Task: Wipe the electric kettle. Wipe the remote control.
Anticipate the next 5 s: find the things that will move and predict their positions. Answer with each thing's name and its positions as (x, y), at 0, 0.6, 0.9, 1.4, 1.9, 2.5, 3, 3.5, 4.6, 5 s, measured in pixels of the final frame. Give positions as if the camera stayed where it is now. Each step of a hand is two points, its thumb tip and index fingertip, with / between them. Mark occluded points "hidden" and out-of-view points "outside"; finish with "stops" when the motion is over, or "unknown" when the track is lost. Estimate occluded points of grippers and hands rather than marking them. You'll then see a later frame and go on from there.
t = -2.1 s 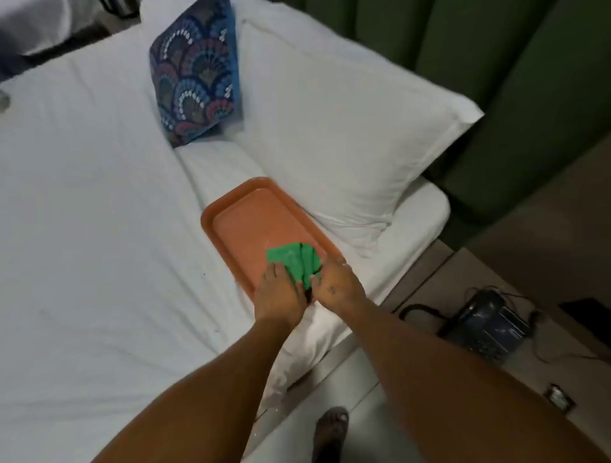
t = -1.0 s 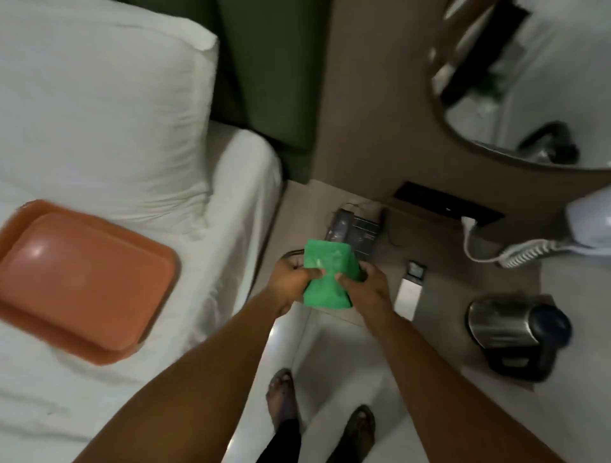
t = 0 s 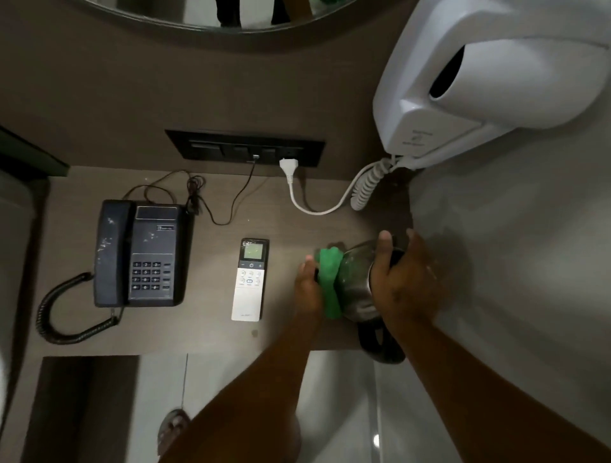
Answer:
green rag: (330, 281) (351, 250) (337, 276) (347, 311) (356, 249) (368, 239) (335, 278) (289, 313) (246, 246) (250, 262)
left hand: (315, 262)/(328, 269) (339, 248)/(352, 245) (332, 260)/(346, 256) (323, 299)/(331, 298) (342, 241)/(353, 242) (359, 227)/(364, 231) (362, 298)/(352, 263) (280, 359)/(295, 316) (257, 297)/(221, 278) (257, 298)/(221, 278)
right hand: (385, 235)/(410, 233) (384, 234)/(407, 230) (384, 235)/(407, 229) (383, 235)/(406, 227) (384, 234)/(404, 229) (387, 236)/(404, 229) (389, 237)/(407, 228) (375, 238)/(408, 219) (262, 261)/(237, 232) (258, 272)/(232, 248)

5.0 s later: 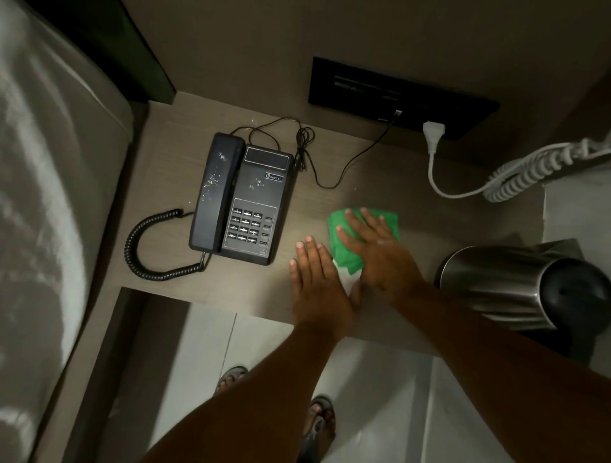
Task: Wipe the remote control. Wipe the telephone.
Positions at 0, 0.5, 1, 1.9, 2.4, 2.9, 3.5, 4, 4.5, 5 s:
green rag: (357, 235) (359, 217) (362, 216) (362, 223) (317, 197) (266, 203) (269, 169) (233, 162) (209, 136) (207, 137)
left hand: (358, 277)/(316, 246) (359, 278)/(316, 245) (357, 279)/(316, 246) (359, 278)/(317, 245) (324, 270)/(258, 229) (272, 242)/(186, 207) (274, 243)/(183, 206) (271, 244)/(181, 210) (271, 244)/(187, 213) (272, 247)/(188, 214)
right hand: (362, 248)/(340, 215) (374, 236)/(351, 201) (369, 239)/(353, 205) (374, 241)/(354, 209) (321, 219)/(310, 174) (266, 231)/(245, 189) (285, 192)/(255, 147) (255, 191)/(212, 158) (232, 151)/(197, 120) (227, 154)/(198, 125)

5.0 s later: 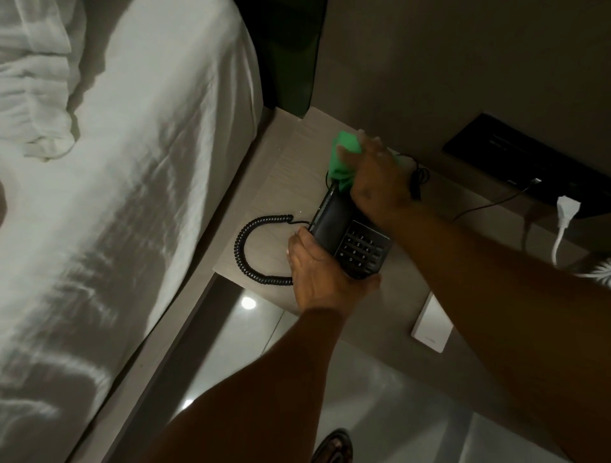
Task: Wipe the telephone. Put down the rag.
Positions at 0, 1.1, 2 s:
green rag: (345, 158) (404, 229) outside
left hand: (381, 277)/(304, 225) (374, 285)/(302, 221) outside
right hand: (359, 178)/(339, 146) (404, 243)/(405, 214) outside

